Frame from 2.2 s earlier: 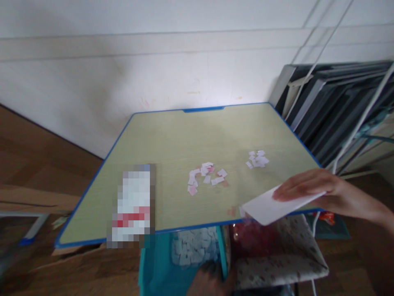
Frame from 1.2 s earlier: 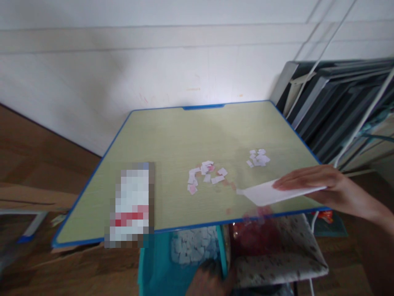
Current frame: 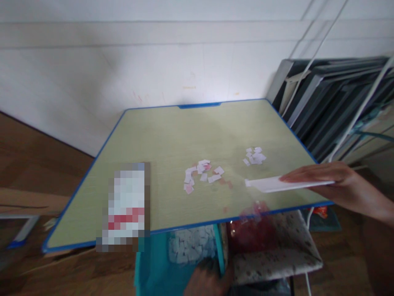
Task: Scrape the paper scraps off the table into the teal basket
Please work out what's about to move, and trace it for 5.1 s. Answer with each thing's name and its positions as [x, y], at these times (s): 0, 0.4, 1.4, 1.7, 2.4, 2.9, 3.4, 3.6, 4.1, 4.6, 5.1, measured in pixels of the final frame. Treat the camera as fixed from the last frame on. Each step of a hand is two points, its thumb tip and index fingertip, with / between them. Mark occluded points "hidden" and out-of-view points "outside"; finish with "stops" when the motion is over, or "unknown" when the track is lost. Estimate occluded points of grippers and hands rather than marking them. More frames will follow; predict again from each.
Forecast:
white plastic scraper: [284, 184] [284, 182] [253, 176] [260, 194] [261, 201] [294, 231] [313, 223] [288, 219] [300, 161] [266, 176] [241, 207]
small pile of white paper scraps: [255, 156] [255, 156] [255, 156] [255, 156] [255, 156] [255, 156] [255, 156] [255, 156] [255, 156] [251, 173] [238, 191]
right hand: [301, 191]/[286, 186] [297, 185]/[283, 181] [262, 183]/[251, 180] [277, 192]/[260, 192] [272, 204]/[256, 204] [316, 243]/[296, 230] [321, 233]/[307, 227] [308, 233]/[291, 224] [311, 170]/[302, 166] [277, 185]/[264, 176] [260, 217]/[238, 211]

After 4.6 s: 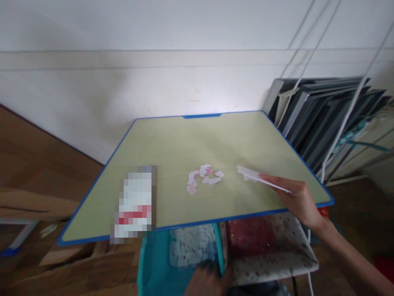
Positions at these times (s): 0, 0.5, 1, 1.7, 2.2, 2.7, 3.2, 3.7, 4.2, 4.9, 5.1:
white plastic scraper: [262, 178] [239, 206] [215, 203] [226, 208] [227, 194] [229, 194] [228, 188] [231, 188] [214, 199] [211, 184] [196, 184]
small pile of white paper scraps: [248, 176] [237, 192] [222, 212] [206, 211] [204, 211] [204, 211] [204, 211] [204, 211] [202, 217] [194, 248] [194, 248]
left hand: [218, 287]/[232, 265] [222, 285]/[234, 264] [225, 285]/[233, 268] [230, 287]/[235, 273] [231, 287]/[234, 279] [231, 288]/[235, 275] [231, 286]/[236, 273] [232, 288]/[236, 271] [233, 285]/[235, 277] [231, 285]/[234, 276] [232, 287]/[234, 279]
right hand: [272, 187]/[260, 178] [257, 216]/[236, 209] [227, 206]/[211, 205] [228, 209]/[218, 210] [228, 200]/[222, 199] [230, 199]/[224, 199] [231, 194]/[228, 195] [234, 193]/[231, 195] [216, 200]/[218, 207] [217, 186]/[207, 184] [201, 187]/[196, 191]

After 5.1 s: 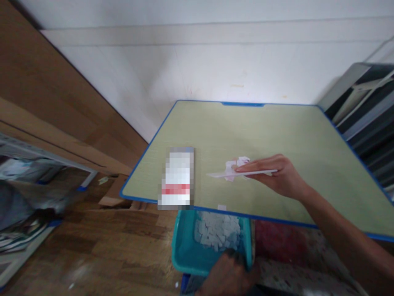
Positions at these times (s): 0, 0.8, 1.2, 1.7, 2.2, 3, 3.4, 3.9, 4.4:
white plastic scraper: [241, 173] [251, 162] [261, 173] [294, 161] [264, 163] [296, 177] [311, 190] [315, 196] [329, 202]
pile of pink-stained paper scraps: [238, 166] [238, 166] [254, 169] [272, 173] [276, 163] stops
left hand: [250, 278]/[254, 273] [250, 277]/[255, 270] [248, 277]/[256, 267] [246, 274]/[255, 263] [245, 272]/[255, 262] [244, 278]/[256, 263] [241, 280]/[256, 264] [241, 282]/[255, 265] [241, 277]/[256, 264]
right hand: [247, 178]/[240, 180] [253, 167]/[247, 165] [271, 168]/[266, 170] [297, 166]/[289, 164] [272, 154]/[265, 151] [304, 185]/[295, 184] [320, 200]/[306, 195] [321, 204]/[306, 196] [332, 209]/[315, 199]

